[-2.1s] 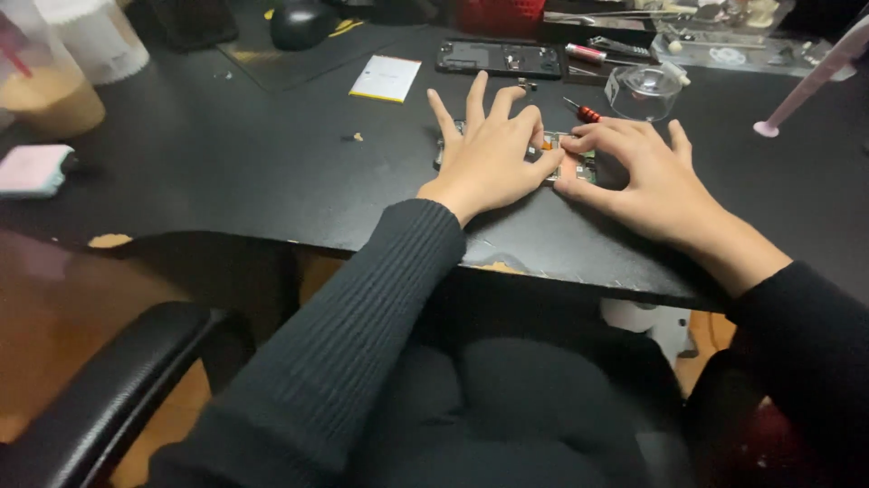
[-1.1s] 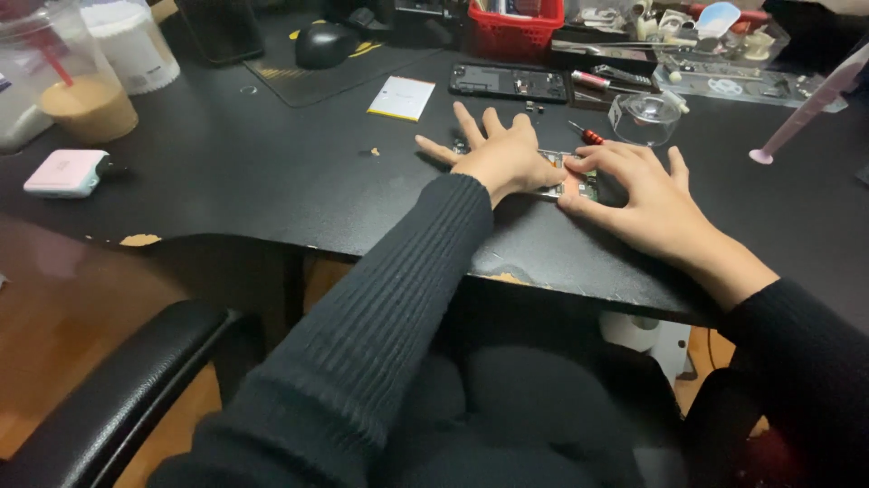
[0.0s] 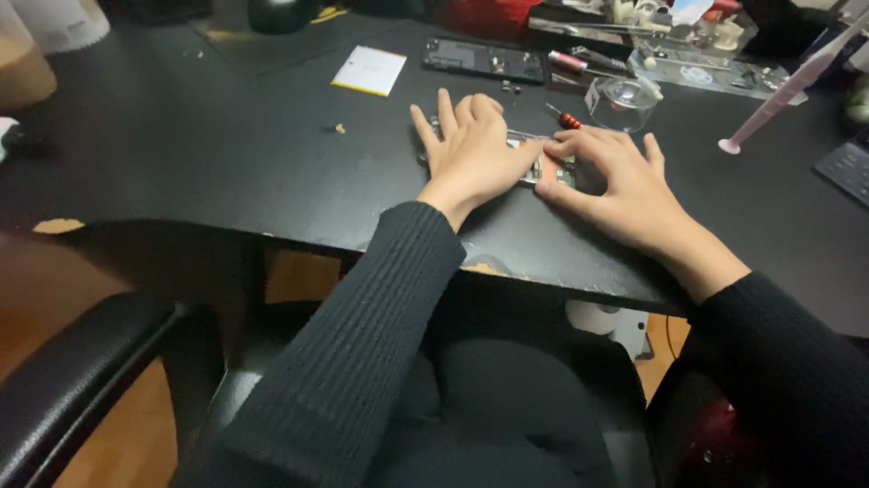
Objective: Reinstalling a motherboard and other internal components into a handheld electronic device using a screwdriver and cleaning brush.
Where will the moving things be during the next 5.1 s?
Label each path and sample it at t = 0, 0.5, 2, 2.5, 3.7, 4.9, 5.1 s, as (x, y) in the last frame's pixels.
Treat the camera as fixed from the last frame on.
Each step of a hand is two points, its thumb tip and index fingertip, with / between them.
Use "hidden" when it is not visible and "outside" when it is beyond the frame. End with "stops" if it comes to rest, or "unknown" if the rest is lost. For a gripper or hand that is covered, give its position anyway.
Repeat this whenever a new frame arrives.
left hand: (537, 139)/(498, 125) (472, 76)/(438, 35) (414, 146)/(434, 150) (418, 145)/(439, 148) (427, 137)/(433, 142) (436, 144)/(444, 139) (432, 138)/(444, 122)
right hand: (539, 187)/(544, 162) (539, 188)/(543, 164) (540, 188)/(548, 118) (513, 194)/(496, 150) (464, 174)/(445, 138) (542, 152)/(538, 99) (538, 166)/(520, 138)

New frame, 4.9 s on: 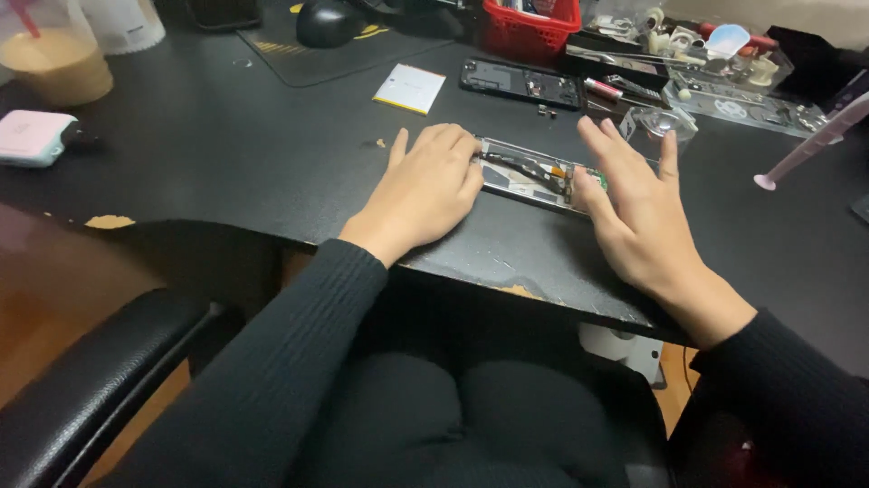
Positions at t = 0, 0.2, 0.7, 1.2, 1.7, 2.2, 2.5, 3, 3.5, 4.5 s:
left hand: (472, 163)/(479, 158) (470, 157)/(480, 142) (468, 159)/(475, 151) (472, 160)/(475, 155) (473, 161)/(476, 155) (481, 167)/(473, 156) (487, 167)/(474, 156) (487, 163)/(477, 148) (488, 168)/(483, 140) (570, 198)/(565, 180)
right hand: (581, 177)/(578, 125) (574, 191)/(557, 162) (589, 184)/(579, 160) (644, 185)/(613, 178) (582, 199)/(577, 187) (581, 200)/(579, 183) (586, 198)/(582, 181) (597, 192)/(602, 162) (588, 204)/(595, 186) (569, 110)/(567, 105)

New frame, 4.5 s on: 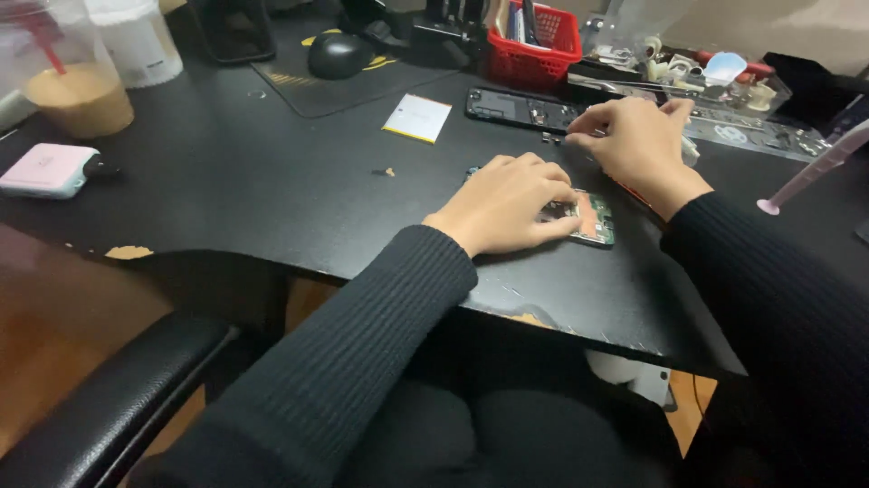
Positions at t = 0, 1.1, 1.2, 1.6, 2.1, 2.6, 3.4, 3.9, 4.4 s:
tiny dark phone component: (558, 140) (632, 190) (622, 207) (611, 213) (602, 215) stops
left hand: (578, 226)/(573, 208) (593, 235)/(578, 215) (591, 226)/(586, 204) (587, 234)/(584, 224) stops
right hand: (574, 139)/(572, 135) (641, 191)/(634, 193) (629, 214)/(621, 206) (618, 221)/(612, 212) (614, 222)/(601, 211) (621, 220)/(602, 215) (630, 224)/(604, 214) (641, 224)/(608, 221) (658, 225)/(612, 220)

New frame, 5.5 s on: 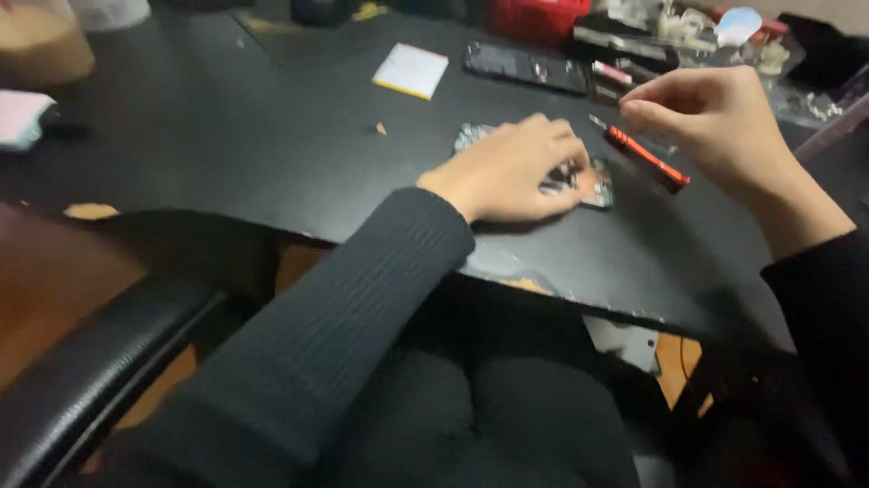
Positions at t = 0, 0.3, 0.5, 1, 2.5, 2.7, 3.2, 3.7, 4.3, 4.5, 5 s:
tiny camera module: (621, 104) (603, 150) (603, 156) (599, 159) (597, 149) (592, 150) (592, 157) (594, 156) (592, 159) hidden hidden
left hand: (587, 190)/(581, 174) (581, 192)/(581, 179) (586, 191)/(583, 183) (588, 193)/(587, 183) (587, 191)/(582, 182) (587, 193)/(584, 182) (588, 198)/(581, 178) (590, 200)/(583, 179) (584, 202)/(578, 178) (589, 202)/(579, 179) (588, 166)/(567, 151)
right hand: (625, 111)/(626, 109) (606, 155)/(609, 147) (609, 161)/(604, 151) (608, 168)/(600, 157) (628, 159)/(600, 149) (625, 160)/(596, 152) (628, 165)/(598, 160) (630, 166)/(594, 162) (634, 172)/(592, 163) (639, 168)/(598, 154) (641, 153)/(613, 142)

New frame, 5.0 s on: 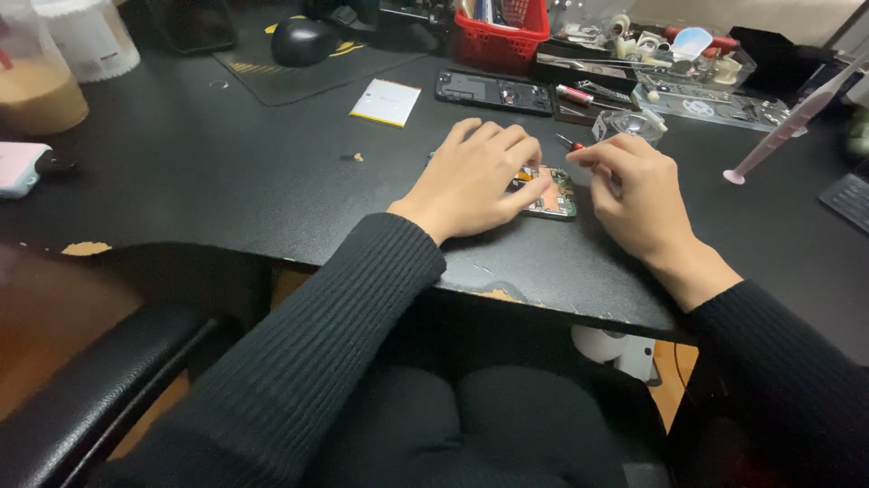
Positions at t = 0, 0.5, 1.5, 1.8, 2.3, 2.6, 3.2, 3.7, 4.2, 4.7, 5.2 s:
pink and white toothbrush: (794, 125) (794, 125) (794, 125) (794, 125) (794, 125) (794, 125) (774, 72) (585, 133) (584, 129) (583, 131) (592, 126)
black plastic speaker module: hidden hidden hidden hidden (525, 19) (503, 79) (526, 87) (529, 106) (527, 94) (525, 84) (524, 85)
left hand: (548, 183)/(530, 170) (536, 183)/(527, 172) (502, 88)/(486, 74) (494, 90)/(484, 72) (523, 40)/(509, 51) (508, 82)/(494, 92) (523, 107)/(521, 104) (527, 134)/(527, 124) (524, 119)/(522, 113) (517, 111)/(522, 99) (519, 109)/(518, 97)
right hand: (599, 168)/(573, 160) (595, 177)/(570, 167) (748, 136)/(748, 144) (741, 139)/(737, 149) (754, 130)/(767, 133) (753, 129)/(830, 128) (756, 93)/(756, 80) (599, 154)/(598, 134) (599, 148)/(600, 131) (599, 150)/(599, 135) (606, 146)/(606, 130)

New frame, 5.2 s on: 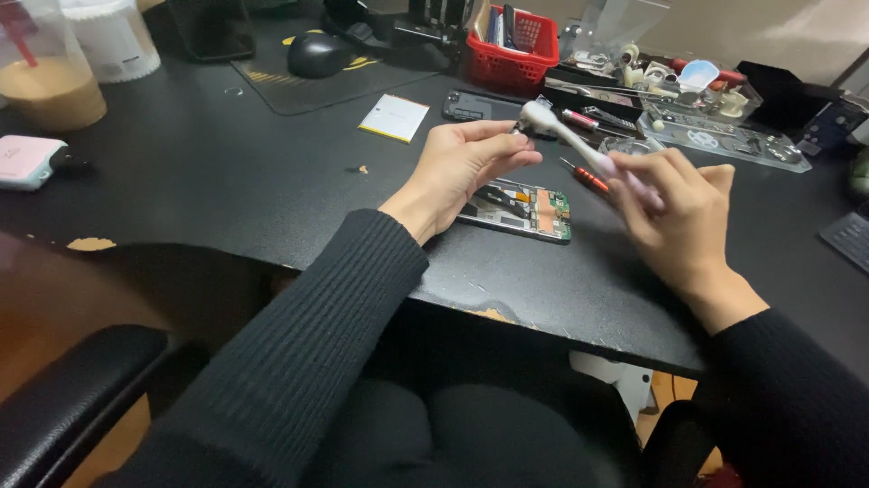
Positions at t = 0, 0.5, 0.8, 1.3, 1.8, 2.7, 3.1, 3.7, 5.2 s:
black plastic speaker module: (532, 117) (532, 120) (537, 115) (531, 125) (530, 124) (505, 115) (505, 132) (523, 114) (521, 120)
left hand: (527, 140)/(527, 127) (529, 139)/(524, 127) (521, 137)/(528, 125) (523, 135)/(523, 130) (520, 131)/(523, 124) (512, 126)/(517, 116) (508, 118)/(519, 125) (523, 136)/(532, 140) (527, 134)/(528, 144)

